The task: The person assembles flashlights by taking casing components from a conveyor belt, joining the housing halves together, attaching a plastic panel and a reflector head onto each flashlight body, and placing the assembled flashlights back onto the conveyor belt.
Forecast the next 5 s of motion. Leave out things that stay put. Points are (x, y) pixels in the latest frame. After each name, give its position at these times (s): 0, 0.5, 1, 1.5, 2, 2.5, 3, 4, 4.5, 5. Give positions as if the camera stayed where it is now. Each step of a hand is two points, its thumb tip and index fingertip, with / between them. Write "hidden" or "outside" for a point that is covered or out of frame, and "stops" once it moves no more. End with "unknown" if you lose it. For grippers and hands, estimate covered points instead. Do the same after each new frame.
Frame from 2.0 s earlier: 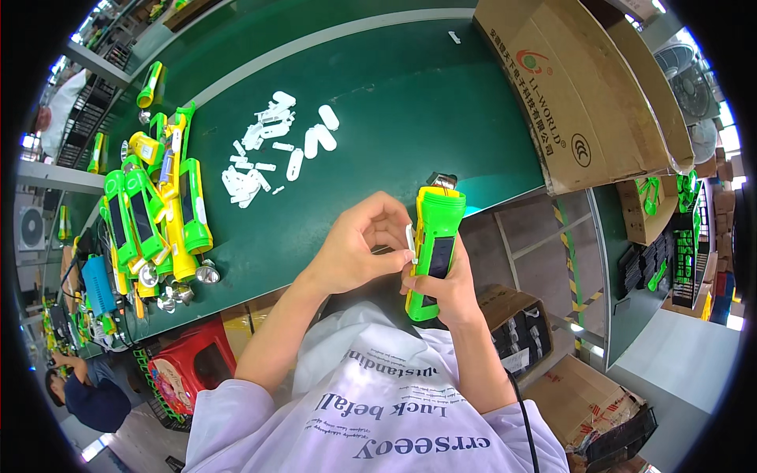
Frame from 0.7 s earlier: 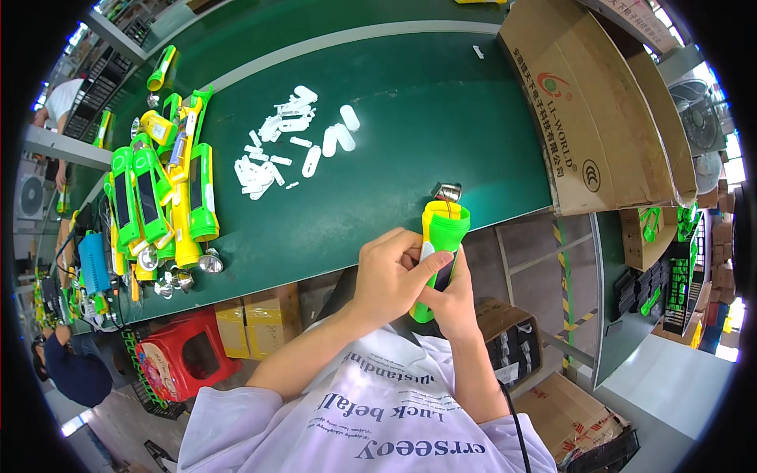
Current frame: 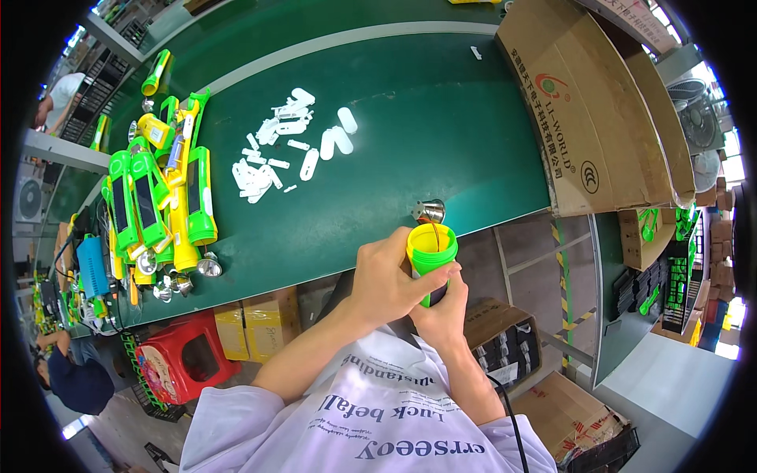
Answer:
green and yellow flashlight: (432, 263) (432, 273) (434, 274) (431, 278) (432, 278) (435, 278) (436, 279) (444, 287) stops
white oval plastic panel: hidden hidden (441, 267) (443, 274) (446, 274) (449, 274) (450, 274) (459, 283) (457, 284) (452, 285)
small white switch piece: hidden hidden hidden hidden hidden hidden (280, 133) (437, 274) (436, 279) (432, 269)
left hand: (454, 270)/(428, 248) (450, 260)/(427, 243) (436, 259)/(431, 218) (424, 260)/(419, 221) (343, 209)/(339, 186) (270, 139)/(269, 136) (284, 143)/(278, 133) (434, 277)/(425, 253) (427, 278)/(428, 275) (428, 275)/(418, 262)
right hand: (404, 292)/(420, 260) (406, 291)/(421, 261) (412, 287)/(408, 264) (408, 298)/(405, 290) (415, 310)/(411, 279) (418, 308)/(409, 276) (420, 307)/(411, 276) (429, 324)/(411, 298) (425, 327)/(408, 297) (417, 324)/(406, 293)

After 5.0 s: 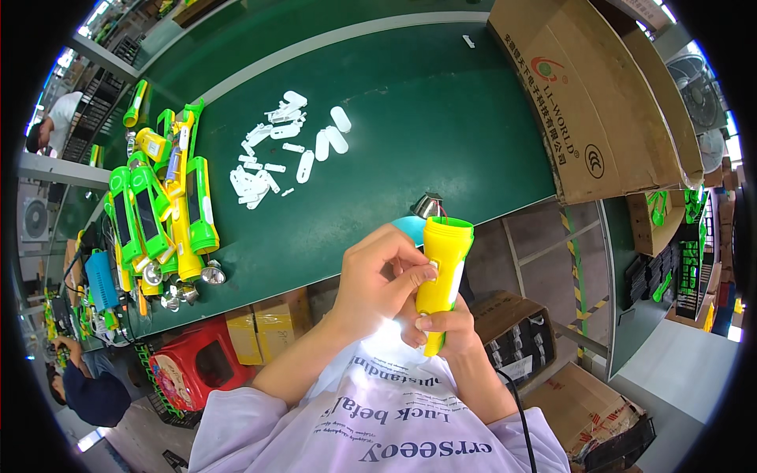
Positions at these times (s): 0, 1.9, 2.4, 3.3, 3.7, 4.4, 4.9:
green and yellow flashlight: (441, 284) (442, 276) (448, 279) (441, 281) (438, 261) (456, 258) (448, 247)
white oval plastic panel: (455, 281) (446, 275) (449, 274) (436, 275) (437, 248) (457, 246) (435, 248)
left hand: (429, 272)/(418, 260) (423, 260)/(398, 271) (422, 257)/(402, 267) (425, 279)/(416, 256) (432, 324)/(425, 269) (433, 323)/(423, 286) (430, 327)/(408, 292)
right hand: (420, 323)/(408, 292) (405, 312)/(411, 289) (409, 314)/(414, 292) (422, 300)/(431, 276) (430, 279)/(439, 245) (431, 263)/(448, 247) (412, 246)/(425, 229)

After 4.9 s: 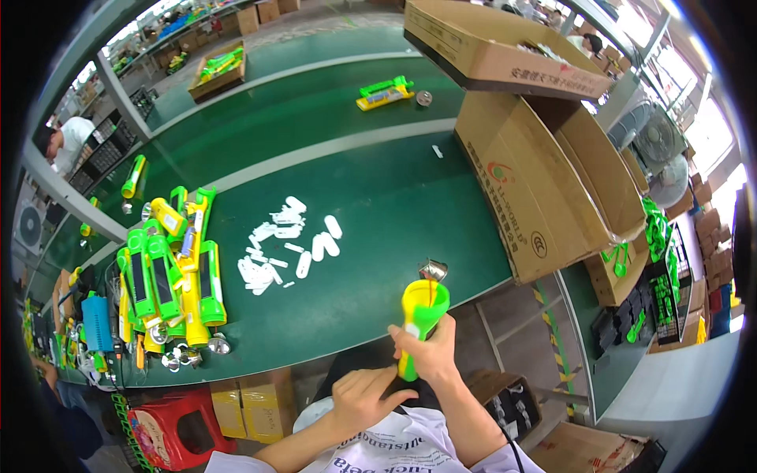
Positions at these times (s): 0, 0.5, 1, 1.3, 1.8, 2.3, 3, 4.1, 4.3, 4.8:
green and yellow flashlight: (418, 325) (363, 325) (409, 338) (398, 322) (349, 204) (240, 137) (209, 132) stops
green and yellow flashlight: (384, 93) (384, 93) (384, 93) (384, 93) (384, 93) (384, 93) (384, 93) (388, 122) (381, 121) (382, 200)
left hand: (410, 392)/(391, 364) (367, 348)/(355, 309) (378, 360)/(358, 336) (374, 349)/(358, 324) (322, 237)/(333, 195) (248, 143)/(232, 143) (330, 103)/(315, 79) (389, 139)/(388, 112) (384, 138)/(380, 109) (378, 189)/(376, 170)
right hand: (393, 328)/(402, 315) (374, 333)/(385, 307) (494, 265)/(452, 299) (466, 243)/(459, 286) (391, 127)/(381, 166) (373, 143)/(371, 151) (366, 142)/(365, 151) (404, 126)/(391, 118) (396, 126)/(384, 118) (404, 202)/(384, 196)

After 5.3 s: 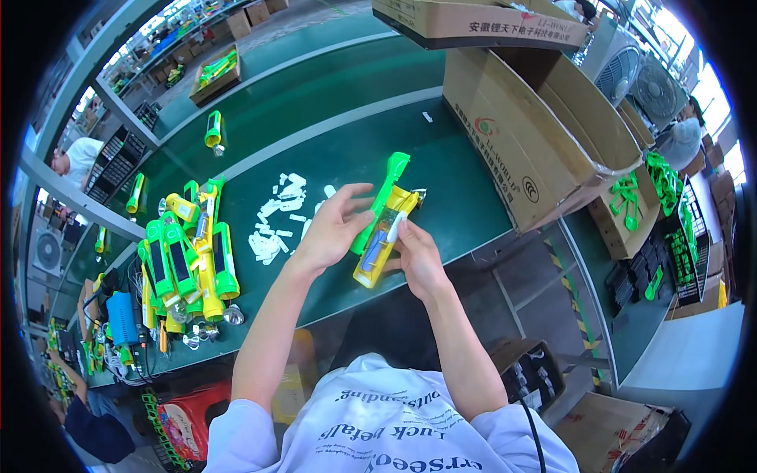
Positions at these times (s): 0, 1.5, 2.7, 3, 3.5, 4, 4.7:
green and yellow flashlight: (383, 225) (391, 255) (388, 257) (388, 257) (386, 258) (389, 258) (412, 277)
left hand: (371, 216)/(371, 190) (380, 279)/(376, 248) (383, 281)/(375, 241) (384, 281)/(376, 241) (384, 284)/(374, 243) (383, 286)/(382, 248) (407, 301)/(403, 273)
right hand: (404, 218)/(382, 220) (406, 240)/(387, 242) (399, 242)/(385, 245) (399, 241)/(385, 244) (395, 247)/(380, 246) (396, 249)/(380, 251) (415, 283)/(410, 262)

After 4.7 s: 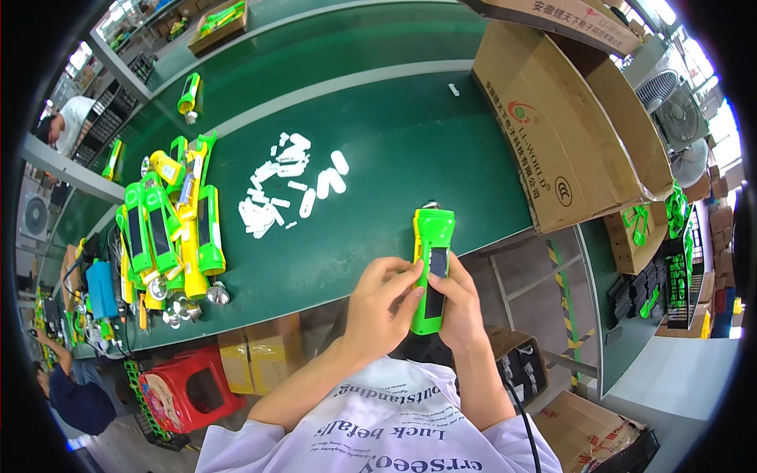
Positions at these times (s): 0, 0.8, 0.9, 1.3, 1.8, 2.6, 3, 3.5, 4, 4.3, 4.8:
green and yellow flashlight: (431, 270) (437, 294) (442, 291) (447, 290) (455, 294) (447, 292) (444, 292) (443, 292) (445, 294) (443, 295) (436, 296)
white oval plastic panel: (323, 184) (323, 184) (323, 184) (323, 184) (327, 186) (328, 242) (336, 248) (346, 256) (357, 264) (385, 275) (420, 287)
white oval plastic panel: (336, 180) (336, 180) (336, 180) (336, 180) (338, 184) (336, 213) stops
left hand: (419, 292)/(419, 262) (408, 309)/(429, 286) (384, 281)/(400, 259) (310, 194)/(307, 181) (327, 195)/(317, 187) (322, 243)/(324, 239) (325, 261)/(338, 261) (344, 268)/(349, 246) (339, 270)/(352, 253) (368, 282)/(376, 264) (420, 302)/(414, 279)
right hand: (431, 274)/(425, 248) (417, 321)/(423, 267) (421, 319)/(427, 268) (427, 315)/(436, 270) (433, 318)/(445, 272) (425, 314)/(436, 272) (422, 316)/(432, 278) (420, 318)/(431, 277) (422, 319)/(432, 278) (420, 321)/(431, 277) (411, 323)/(423, 273)

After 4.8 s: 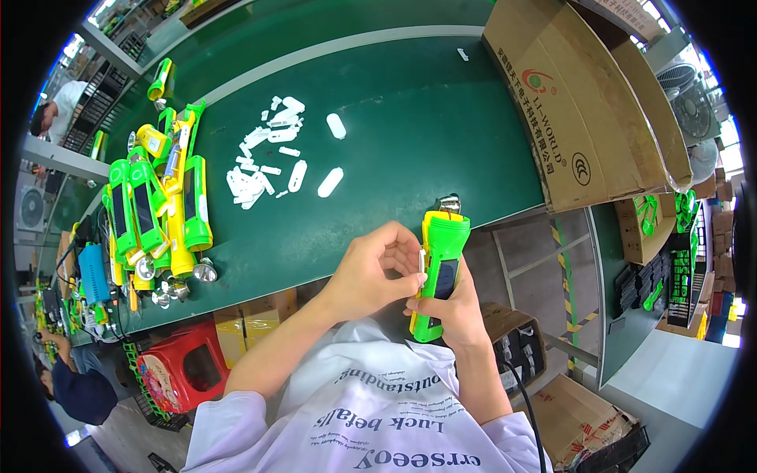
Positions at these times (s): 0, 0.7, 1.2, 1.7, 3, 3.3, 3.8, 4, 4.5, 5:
green and yellow flashlight: (439, 274) (441, 276) (429, 272) (435, 279) (441, 294) (441, 281) (425, 287) (419, 287) (423, 290) (408, 301)
white oval plastic panel: (421, 265) (427, 264) (415, 270) hidden hidden hidden (428, 287) (421, 281) (424, 287) (417, 301)
left hand: (421, 281)/(415, 256) (424, 279)/(421, 268) (438, 273)/(417, 270) (449, 300)/(421, 255) (467, 312)/(439, 261) (462, 304)/(431, 246) (415, 278)/(423, 213) (403, 269)/(423, 215) (428, 283)/(433, 226) (411, 309)/(433, 238)
right hand: (410, 304)/(425, 249) (413, 301)/(428, 249) (401, 298)/(421, 269) (399, 309)/(422, 275) (395, 309)/(424, 279) (392, 310)/(413, 270) (396, 318)/(396, 286) (393, 318)/(393, 281) (388, 321)/(394, 291) (410, 345)/(374, 312)

